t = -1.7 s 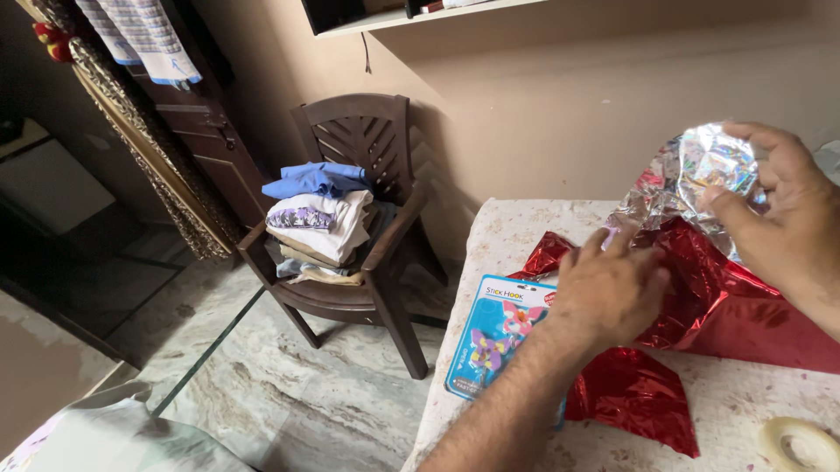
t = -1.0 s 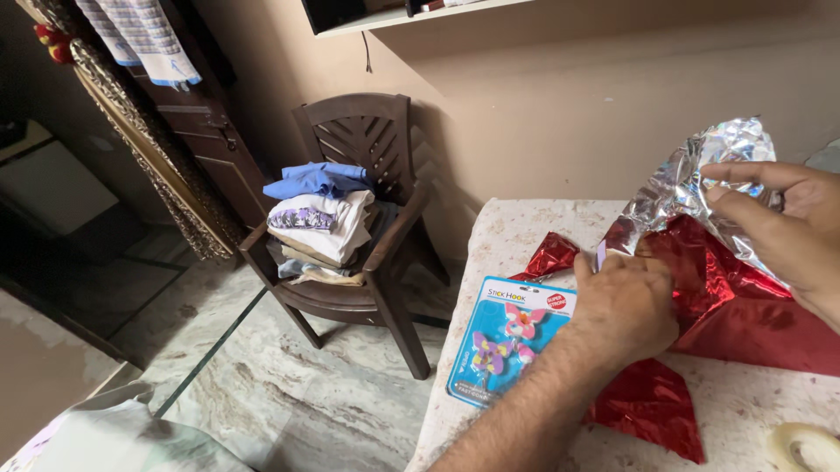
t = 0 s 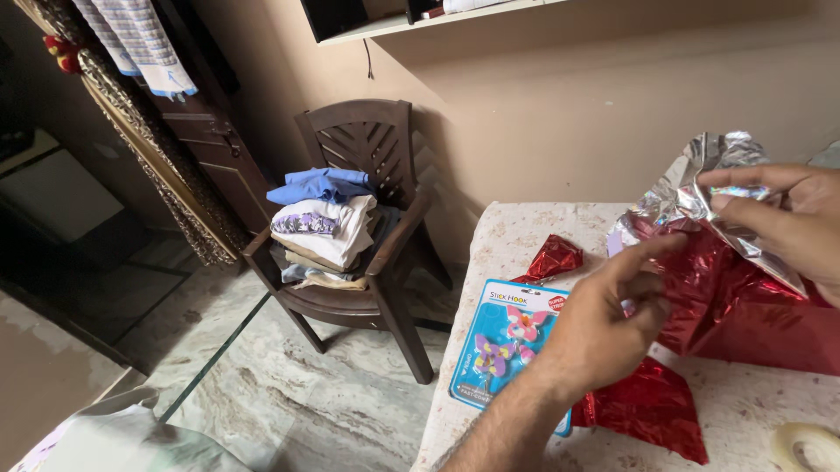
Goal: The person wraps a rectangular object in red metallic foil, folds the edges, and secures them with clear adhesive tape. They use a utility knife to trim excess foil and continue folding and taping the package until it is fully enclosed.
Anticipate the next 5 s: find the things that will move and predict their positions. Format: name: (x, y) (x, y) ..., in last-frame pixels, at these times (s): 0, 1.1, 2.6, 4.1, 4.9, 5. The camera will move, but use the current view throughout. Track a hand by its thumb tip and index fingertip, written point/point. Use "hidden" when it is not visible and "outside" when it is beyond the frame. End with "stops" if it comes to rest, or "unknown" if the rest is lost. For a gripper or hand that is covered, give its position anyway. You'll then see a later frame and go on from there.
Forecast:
box wrapped in red metallic foil: (738, 295) (752, 298) (774, 294) stops
left hand: (663, 310)/(681, 239) (716, 283)/(733, 256) (735, 270)/(706, 273) (701, 229)/(686, 214) (714, 270)/(684, 267) (712, 290)/(690, 267)
right hand: (717, 203)/(701, 184) (738, 239)/(695, 223) (769, 219)/(757, 212) (771, 214)/(764, 211) (761, 220)/(755, 214) (763, 222)/(758, 214)

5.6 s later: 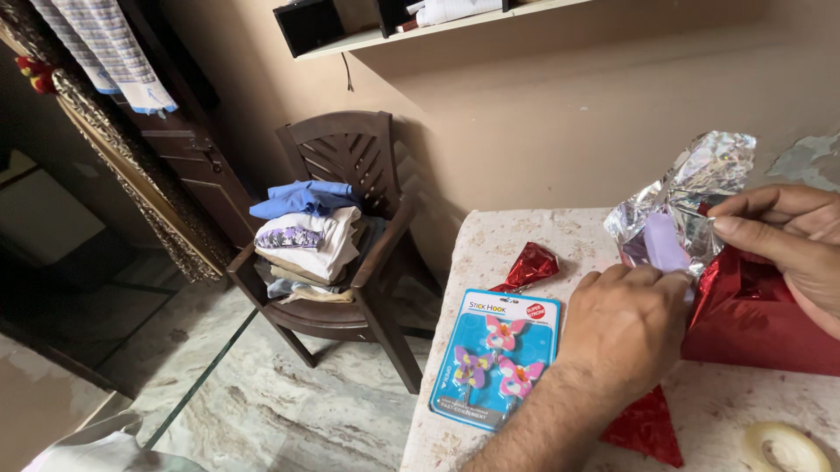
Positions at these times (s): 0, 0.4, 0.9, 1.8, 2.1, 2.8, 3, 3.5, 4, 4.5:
box wrapped in red metallic foil: (748, 294) (747, 293) (749, 294) (744, 293) (747, 296) (753, 299) (754, 300) (753, 298) (757, 302) (762, 307)
left hand: (673, 311)/(671, 301) (675, 312)/(683, 292) (672, 313)/(673, 307) (702, 292)/(671, 302) (689, 285)/(681, 279) (703, 311)/(693, 288) (687, 296)/(682, 268) (631, 265)/(650, 267) (666, 303)/(672, 292) (685, 320)/(691, 289)
right hand: (727, 224)/(721, 218) (733, 228)/(725, 222) (732, 225)/(722, 223) (723, 220)/(720, 178) (728, 276)/(678, 212) (735, 290)/(683, 266) (710, 288)/(670, 261) (733, 291)/(739, 258) (727, 306)/(723, 280) (737, 318)/(729, 301)

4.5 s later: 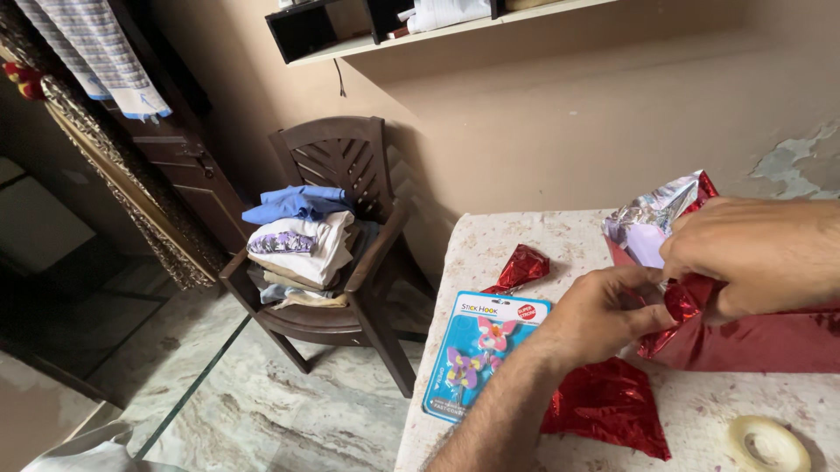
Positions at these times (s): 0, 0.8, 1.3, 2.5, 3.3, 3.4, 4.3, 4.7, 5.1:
left hand: (669, 318)/(675, 288) (676, 284)/(663, 226) (675, 278)/(659, 216) (676, 279)/(657, 222) (679, 275)/(657, 222) (678, 277)/(658, 222) (685, 280)/(662, 222) (686, 282)/(666, 222) (685, 273)/(658, 219)
right hand: (719, 315)/(711, 299) (717, 326)/(669, 300) (709, 320)/(682, 272) (684, 200)/(684, 198) (654, 206)/(670, 167) (673, 199)/(670, 179) (648, 201)/(658, 194) (650, 187)/(655, 179) (627, 205)/(627, 190)

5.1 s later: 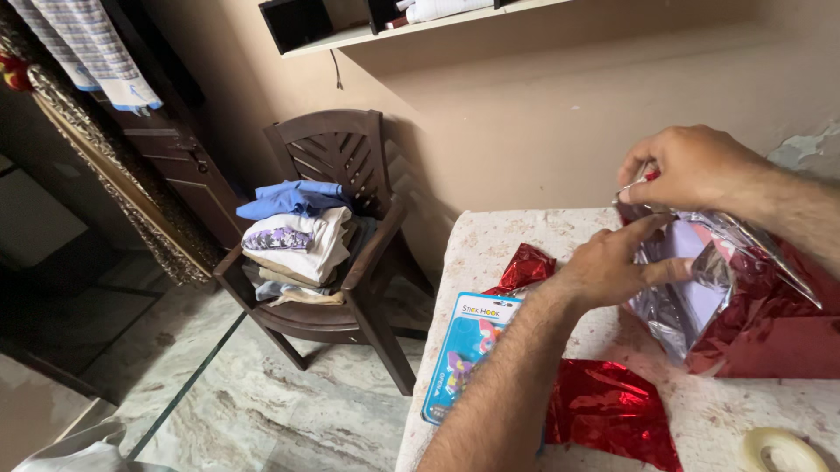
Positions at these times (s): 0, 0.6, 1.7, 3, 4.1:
box wrapped in red metallic foil: (753, 296) (754, 290) (757, 288) (738, 296) (733, 290)
left hand: (690, 274)/(662, 218) (693, 269)/(670, 225) (773, 334)/(711, 300) (604, 253)/(601, 236) (645, 269)/(609, 263)
right hand: (630, 203)/(631, 188) (677, 211)/(703, 166) (694, 237)/(703, 230) (684, 288)/(686, 268) (694, 322)/(672, 321)

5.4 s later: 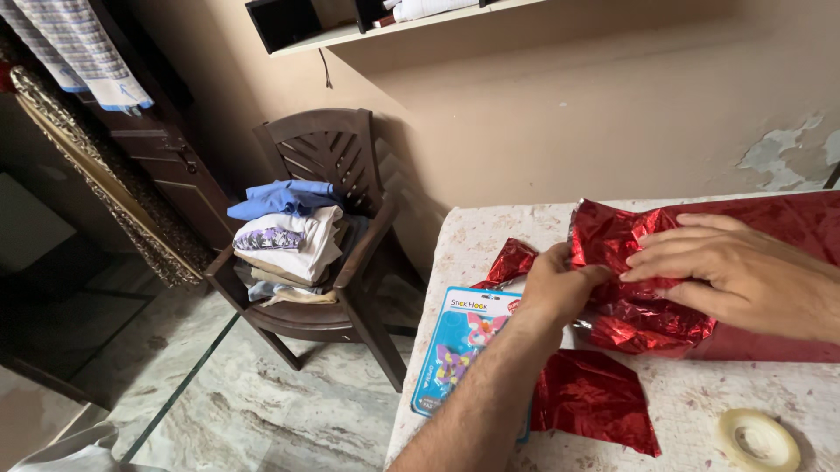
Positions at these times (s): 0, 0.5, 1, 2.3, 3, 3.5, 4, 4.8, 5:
box wrapped in red metallic foil: (717, 278) (717, 278) (714, 279) (713, 278) (714, 277) (721, 277) (735, 288) (757, 291) (756, 292)
left hand: (608, 264)/(594, 249) (610, 274)/(571, 262) (618, 321)/(601, 278) (596, 334)/(603, 326) (639, 261)/(626, 251) (677, 258)/(709, 182) (663, 261)/(681, 209) (642, 292)/(626, 277) (631, 306)/(609, 301)
right hand: (670, 289)/(629, 275) (660, 314)/(646, 290) (664, 294)/(639, 269) (657, 327)/(635, 281) (660, 349)/(685, 323) (673, 335)/(709, 341) (723, 295)/(719, 239) (723, 322)/(734, 258) (687, 305)/(678, 236)

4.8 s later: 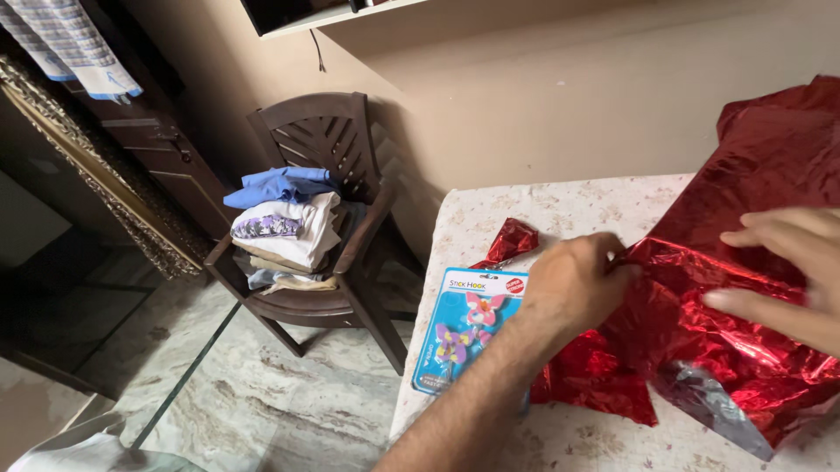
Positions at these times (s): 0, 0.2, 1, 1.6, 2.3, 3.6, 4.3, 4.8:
left hand: (639, 271)/(623, 257) (628, 285)/(606, 281) (560, 308)/(552, 308) (596, 300)/(576, 292) (651, 263)/(630, 252) (633, 297)/(605, 309) (615, 348)/(582, 351) (634, 313)/(604, 295)
right hand: (719, 301)/(732, 236) (684, 285)/(676, 216) (651, 259)/(627, 223) (648, 265)/(626, 223) (665, 285)/(633, 208) (653, 256)/(631, 228) (645, 264)/(630, 250) (641, 269)/(632, 242)

